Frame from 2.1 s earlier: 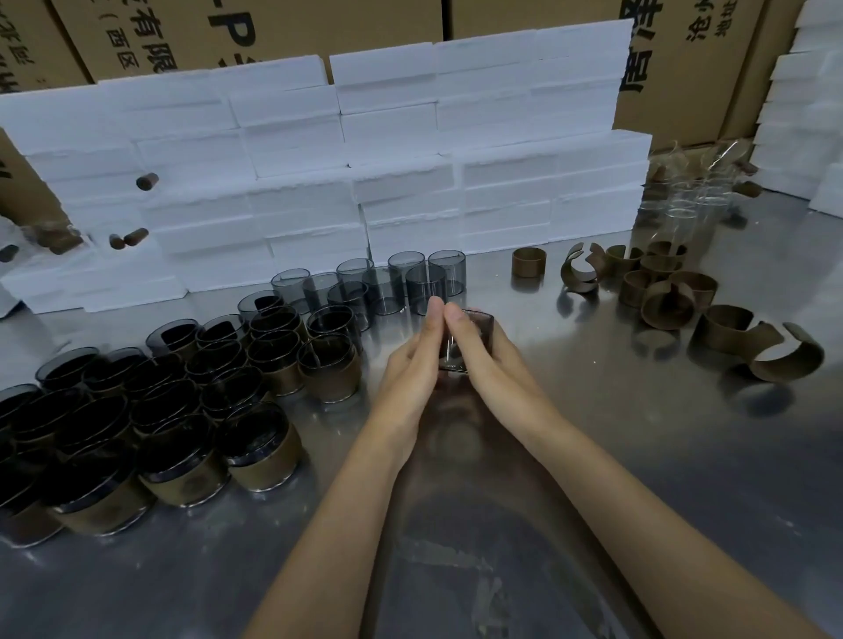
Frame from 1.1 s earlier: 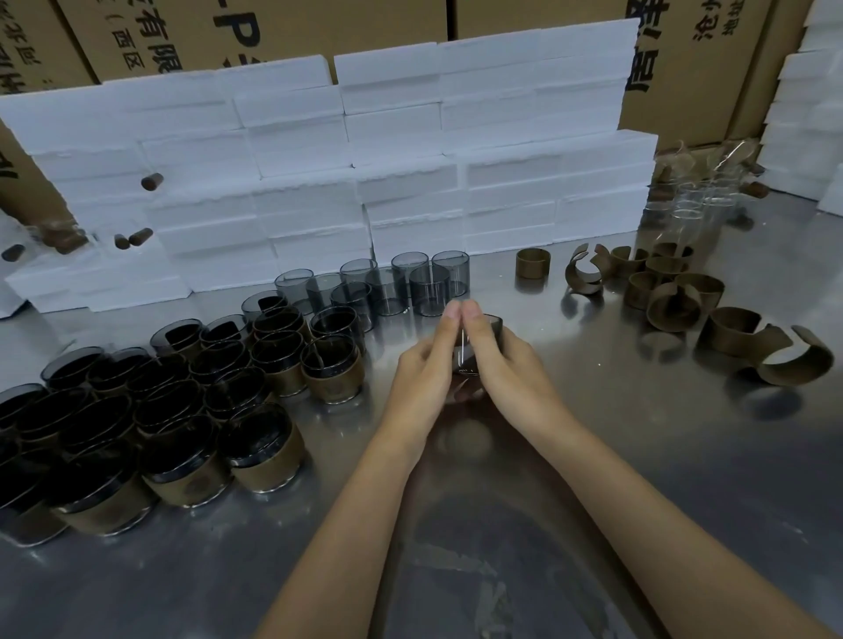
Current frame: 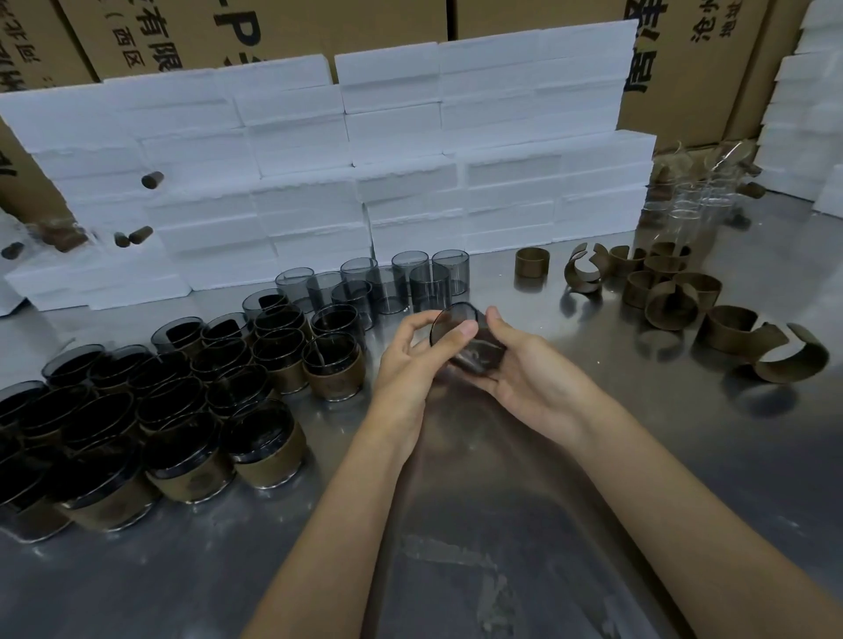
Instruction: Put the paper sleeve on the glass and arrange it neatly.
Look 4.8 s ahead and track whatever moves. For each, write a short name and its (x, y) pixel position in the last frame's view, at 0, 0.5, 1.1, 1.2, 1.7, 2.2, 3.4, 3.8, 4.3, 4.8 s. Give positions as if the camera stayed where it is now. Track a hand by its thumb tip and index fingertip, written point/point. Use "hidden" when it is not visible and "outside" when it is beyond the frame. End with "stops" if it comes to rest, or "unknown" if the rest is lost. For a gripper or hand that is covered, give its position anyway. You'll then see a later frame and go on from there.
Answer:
smoky gray glass cup: (468, 340) (468, 346) (455, 335) (457, 336) (470, 343) (457, 337) (444, 339) (446, 342) (459, 385) (472, 393)
brown paper sleeve: (582, 274) (582, 274) (582, 274) (582, 274) (582, 274) (578, 272) (444, 352) (443, 363) (459, 392) (472, 384)
left hand: (479, 329)/(454, 317) (435, 349)/(456, 320) (413, 315)/(441, 313) (421, 311)/(457, 325) (466, 321)/(475, 331) (456, 320)/(452, 315) (453, 312)/(450, 313) (433, 307)/(454, 315) (438, 321)/(438, 353) (456, 317)/(448, 360)
right hand: (487, 311)/(447, 328) (483, 317)/(453, 330) (419, 352)/(452, 312) (424, 344)/(464, 320) (512, 306)/(503, 338) (581, 296)/(582, 281) (452, 281)/(431, 319) (461, 294)/(454, 338) (467, 321)/(472, 347) (462, 312)/(484, 352)

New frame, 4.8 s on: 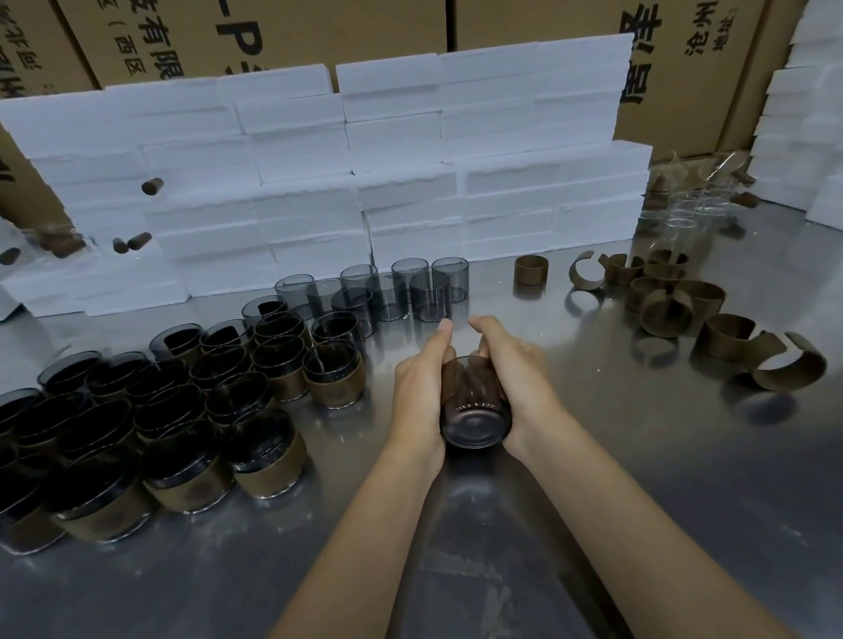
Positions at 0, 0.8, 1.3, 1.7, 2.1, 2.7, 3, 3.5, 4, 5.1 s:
smoky gray glass cup: (474, 401) (466, 342) (426, 336) (430, 354) (411, 359) (287, 401) (295, 401) stops
brown paper sleeve: (474, 391) (466, 339) (426, 336) (442, 366) (419, 372) (296, 421) (303, 416) stops
smoky gray glass cup: (429, 296) (429, 296) (429, 296) (429, 296) (429, 296) (429, 296) (429, 296) (435, 304) (469, 327) (461, 338)
left hand: (457, 324)/(450, 368) (448, 324)/(478, 331) (385, 323)/(443, 330) (458, 325)/(416, 307) (431, 354)/(420, 318) (367, 368)/(366, 312) (450, 348)/(436, 294) (446, 308)/(438, 302) (465, 308)/(440, 316) (435, 295)/(478, 316)
right hand: (463, 319)/(485, 360) (514, 309)/(481, 303) (431, 364)/(436, 311) (438, 388)/(435, 324) (437, 385)/(436, 342) (467, 355)/(461, 344) (491, 329)/(482, 326) (488, 326)/(479, 330) (474, 295)/(458, 311) (455, 303)/(439, 330)

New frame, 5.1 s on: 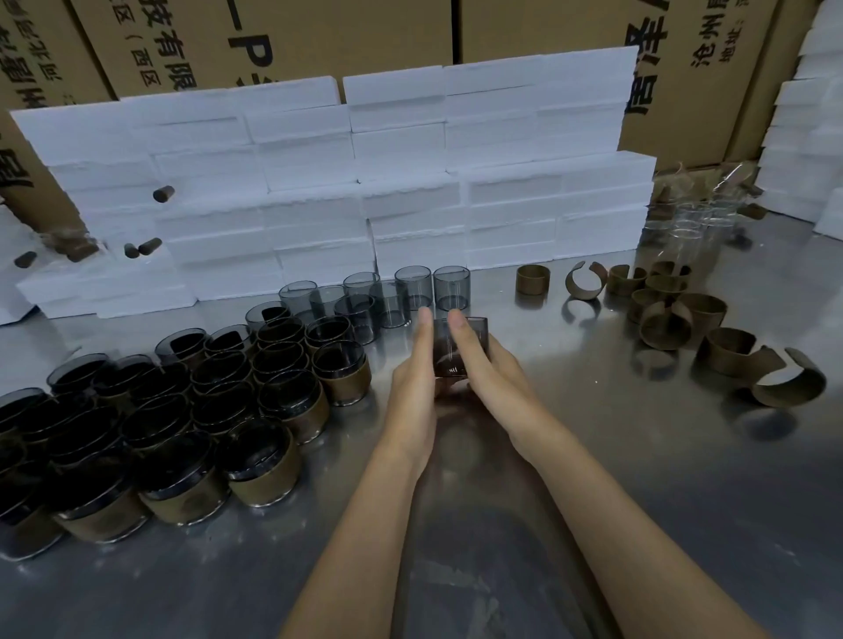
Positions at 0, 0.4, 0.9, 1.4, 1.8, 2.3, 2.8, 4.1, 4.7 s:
smoky gray glass cup: (458, 348) (465, 344) (466, 337) (438, 358) (464, 346) (458, 336) (458, 347) (439, 352) (464, 352)
brown paper sleeve: (532, 279) (532, 279) (532, 279) (532, 279) (532, 279) (532, 279) (532, 279) (457, 334) (472, 345)
left hand: (432, 305)/(476, 326) (433, 320)/(457, 329) (462, 353)/(454, 315) (441, 326)/(437, 331) (439, 359)/(452, 332) (430, 327)/(452, 337) (449, 325)/(455, 333) (436, 329)/(440, 320) (472, 343)/(463, 323)
right hand: (451, 314)/(437, 339) (501, 312)/(465, 334) (495, 320)/(454, 335) (468, 334)/(443, 341) (480, 322)/(459, 331) (437, 326)/(475, 319) (508, 311)/(508, 328) (485, 333)/(480, 332) (494, 330)/(489, 320)

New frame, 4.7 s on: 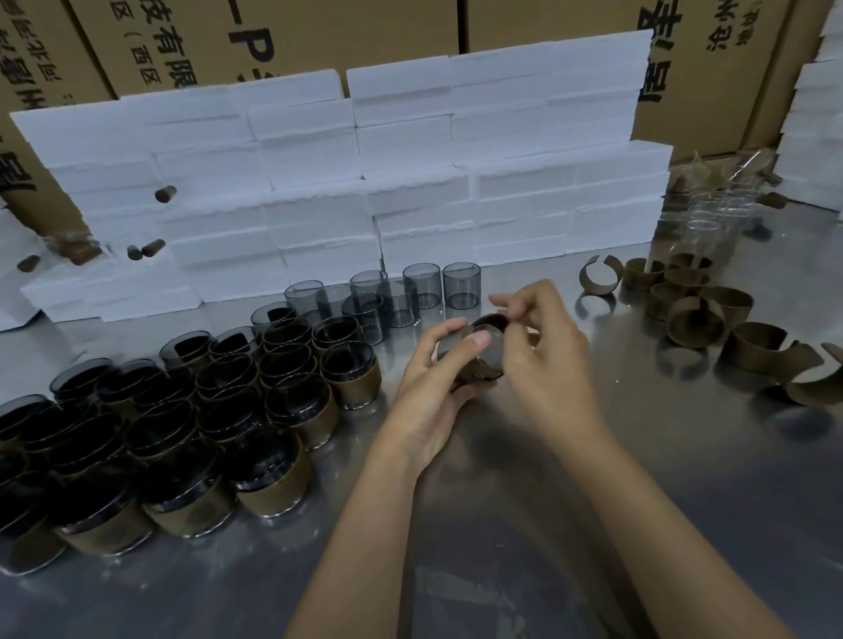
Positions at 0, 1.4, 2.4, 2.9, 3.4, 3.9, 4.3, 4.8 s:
smoky gray glass cup: (478, 352) (475, 350) (498, 408) (531, 363) (495, 348) (504, 356) (517, 360) (438, 368)
brown paper sleeve: (487, 345) (475, 356) (497, 400) (538, 361) (495, 348) (504, 356) (517, 362) (445, 383)
left hand: (487, 343)/(476, 322) (447, 325)/(466, 338) (459, 327)/(454, 382) (533, 331)/(509, 340) (450, 325)/(488, 344) (462, 315)/(477, 348) (503, 317)/(507, 330) (468, 372)/(433, 331)
right hand: (510, 329)/(505, 318) (494, 312)/(483, 336) (482, 327)/(509, 362) (564, 293)/(538, 320) (496, 309)/(470, 341) (503, 318)/(479, 337) (517, 321)/(487, 344) (512, 332)/(491, 337)

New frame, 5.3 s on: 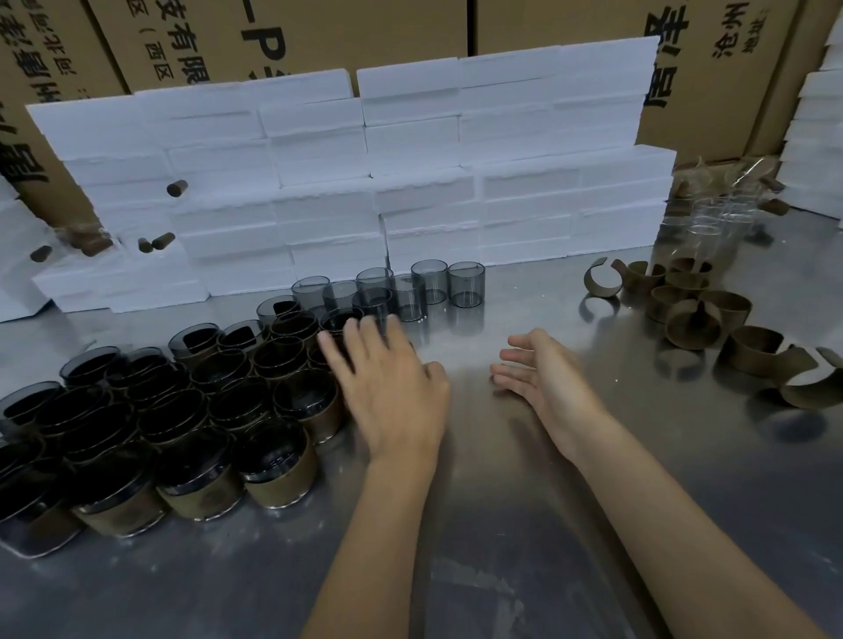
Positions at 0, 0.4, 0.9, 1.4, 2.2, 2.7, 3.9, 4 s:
brown paper sleeve: (415, 381) (387, 384) stops
smoky gray glass cup: (466, 285) (466, 285) (463, 286) (479, 331) (498, 338) (507, 348) stops
left hand: (422, 359)/(393, 318) (468, 366)/(477, 349) (461, 362)/(473, 347) (459, 320)/(476, 338) (467, 297)/(505, 324) (487, 312)/(477, 336) (491, 303)/(492, 328) (483, 299)/(494, 321)
right hand: (523, 343)/(504, 345) (477, 314)/(500, 296) (445, 287)/(476, 279) (474, 316)/(461, 344) (461, 320)/(456, 329) (536, 308)/(481, 344) (538, 311)/(484, 339) (539, 314)/(493, 334)

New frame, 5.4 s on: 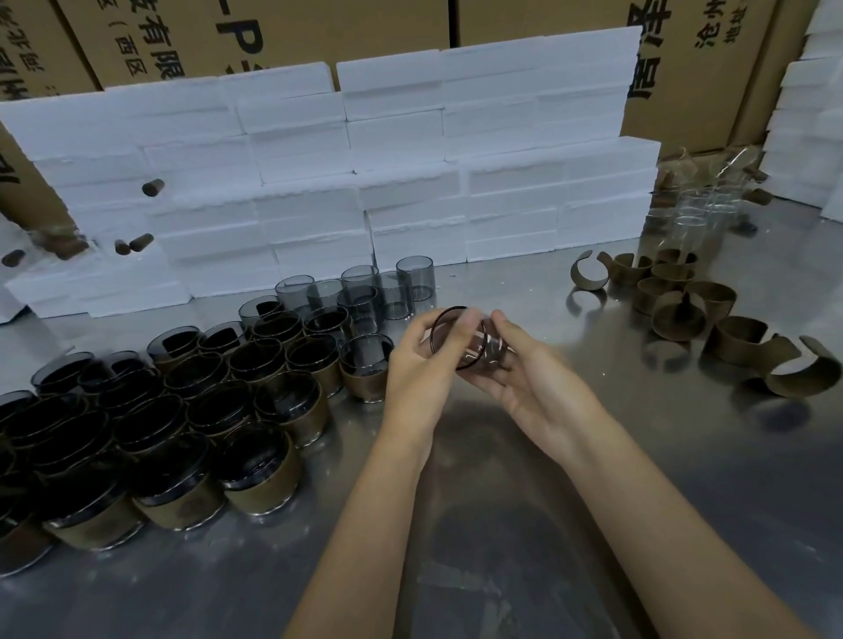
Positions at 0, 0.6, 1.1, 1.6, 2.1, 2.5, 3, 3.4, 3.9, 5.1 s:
smoky gray glass cup: (466, 340) (470, 338) (456, 340) (466, 341) (457, 345) (471, 346) (478, 350) (469, 352) (495, 381) (535, 370)
brown paper sleeve: (589, 270) (589, 270) (589, 270) (574, 273) (468, 332) (472, 337) (481, 340) (470, 356) (497, 383) (543, 367)
left hand: (469, 317)/(464, 315) (444, 344)/(464, 342) (438, 319)/(456, 323) (454, 317)/(465, 321) (440, 300)/(479, 316) (475, 318)/(476, 321) (484, 326)/(489, 324) (436, 318)/(470, 323) (465, 327)/(492, 347) (549, 351)/(522, 347)
right hand: (492, 315)/(460, 325) (498, 299)/(480, 342) (568, 305)/(547, 309) (579, 274)/(586, 266) (482, 332)/(469, 325) (479, 289)/(497, 295) (501, 290)/(468, 329) (494, 314)/(475, 338) (493, 323)/(500, 344) (552, 299)/(545, 333)

